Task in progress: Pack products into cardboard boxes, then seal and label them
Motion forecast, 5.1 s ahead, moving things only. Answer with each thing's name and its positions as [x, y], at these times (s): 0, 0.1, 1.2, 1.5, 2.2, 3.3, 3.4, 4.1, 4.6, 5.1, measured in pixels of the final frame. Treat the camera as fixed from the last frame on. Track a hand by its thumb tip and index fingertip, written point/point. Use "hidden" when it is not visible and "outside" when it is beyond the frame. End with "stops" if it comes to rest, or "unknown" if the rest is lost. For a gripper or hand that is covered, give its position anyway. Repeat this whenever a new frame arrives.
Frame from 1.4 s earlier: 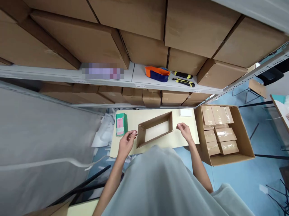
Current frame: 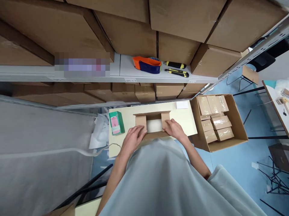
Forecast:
small brown cardboard box: [154, 125] [153, 126] [153, 124] [152, 124] [152, 124] [146, 125] stops
orange and blue tape dispenser: [148, 65] [148, 65] [148, 65] [148, 65] [148, 65] [144, 63] [143, 64] [148, 105] [152, 126] [150, 133]
left hand: [146, 131]/[145, 127] [146, 132]/[145, 127] [140, 125]/[140, 123] [139, 125]/[138, 123] [138, 124]/[137, 123] [143, 70]/[146, 70] [142, 71]/[145, 71] [147, 115]/[148, 112] [150, 138]/[150, 136] [131, 137]/[131, 129]
right hand: [164, 128]/[165, 122] [163, 130]/[166, 123] [169, 120]/[168, 120] [169, 121]/[168, 120] [170, 121]/[168, 120] [149, 69]/[149, 62] [149, 70]/[149, 64] [151, 113]/[151, 108] [149, 134]/[150, 130] [148, 144]/[156, 141]

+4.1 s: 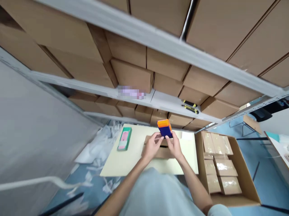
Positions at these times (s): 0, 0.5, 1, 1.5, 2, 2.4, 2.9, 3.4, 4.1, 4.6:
orange and blue tape dispenser: [165, 128] [163, 149] [159, 156] [162, 161] [163, 162] [162, 164] [162, 165] [162, 165] [157, 152] [164, 148]
left hand: [163, 137]/[163, 135] [160, 160]/[159, 158] [150, 152]/[151, 145] [150, 162]/[156, 156] [150, 164]/[157, 159] [149, 165]/[157, 158] [149, 163]/[155, 156] [150, 162]/[154, 150] [150, 149]/[148, 142] [146, 144]/[143, 139]
right hand: [167, 136]/[167, 132] [160, 155]/[160, 152] [156, 166]/[163, 165] [164, 166]/[165, 166] [166, 165]/[165, 166] [167, 165]/[165, 168] [165, 168]/[163, 169] [164, 171]/[165, 172] [155, 157]/[161, 157] [162, 153]/[171, 152]

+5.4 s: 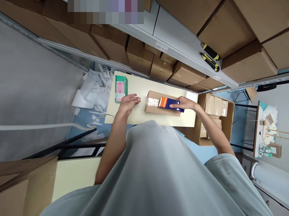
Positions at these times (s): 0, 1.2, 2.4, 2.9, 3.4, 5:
small brown cardboard box: [162, 104] [166, 105] [187, 111] [181, 113] [169, 115] [166, 114]
orange and blue tape dispenser: [171, 104] [172, 105] [197, 112] [193, 115] [184, 117] [185, 117]
left hand: [141, 99]/[137, 95] [160, 109]/[150, 96] [178, 121]/[171, 103] [173, 122]/[173, 103] [157, 121]/[161, 103] [155, 121]/[159, 103]
right hand: [170, 108]/[177, 109] [169, 109]/[178, 108] [197, 116]/[199, 116] [193, 120]/[196, 119] [184, 122]/[186, 121] [184, 120]/[185, 120]

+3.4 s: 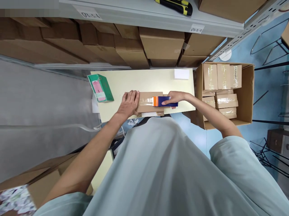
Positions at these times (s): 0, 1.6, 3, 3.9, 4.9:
small brown cardboard box: [150, 103] [148, 102] [135, 103] [142, 100] [133, 87]
orange and blue tape dispenser: [165, 101] [175, 101] outside outside outside
left hand: [142, 112]/[139, 91] [141, 112]/[138, 92] [131, 40]/[122, 14] [139, 97]/[124, 93] [105, 85]/[114, 80]
right hand: [159, 107]/[168, 106] [172, 104]/[176, 105] outside [145, 96]/[162, 85] [162, 81]/[161, 73]

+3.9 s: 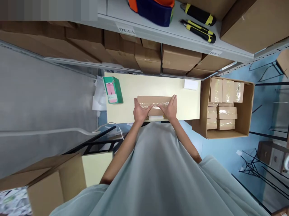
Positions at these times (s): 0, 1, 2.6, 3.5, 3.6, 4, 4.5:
small brown cardboard box: [155, 107] [155, 97] [155, 96] [154, 95] [153, 96] [154, 99] [155, 95]
left hand: [152, 104]/[137, 98] [130, 93]/[135, 88] unknown
right hand: [158, 103]/[174, 94] [181, 95]/[178, 86] [179, 102]/[174, 100] [175, 100]/[173, 98] [174, 99]/[173, 97] [173, 87]/[173, 86] [171, 84]/[171, 89]

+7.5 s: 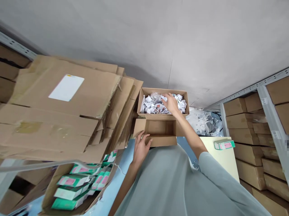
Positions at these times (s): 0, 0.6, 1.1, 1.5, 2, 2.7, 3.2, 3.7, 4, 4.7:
crumpled clear plastic wad: [155, 97] [154, 96] [168, 123] [170, 127] [165, 127] [165, 127] [165, 127] [165, 127] [165, 127] hidden
crumpled white paper ball: hidden hidden hidden hidden [181, 102] [172, 122] [170, 129] [170, 129] [170, 129] hidden
crumpled white paper ball: hidden hidden hidden hidden hidden hidden hidden [174, 106] [173, 106] [160, 126]
left hand: [150, 139]/[149, 135] [150, 137]/[150, 134] [150, 122]/[150, 116] [151, 116]/[152, 113] stops
right hand: [162, 98]/[162, 95] [158, 96]/[157, 96] [172, 124]/[171, 125] [170, 125]/[169, 123] [180, 106]/[180, 103] [173, 125]/[171, 119] [176, 122]/[174, 118] [177, 106]/[176, 102] [174, 109]/[171, 106] [164, 129]/[163, 127]

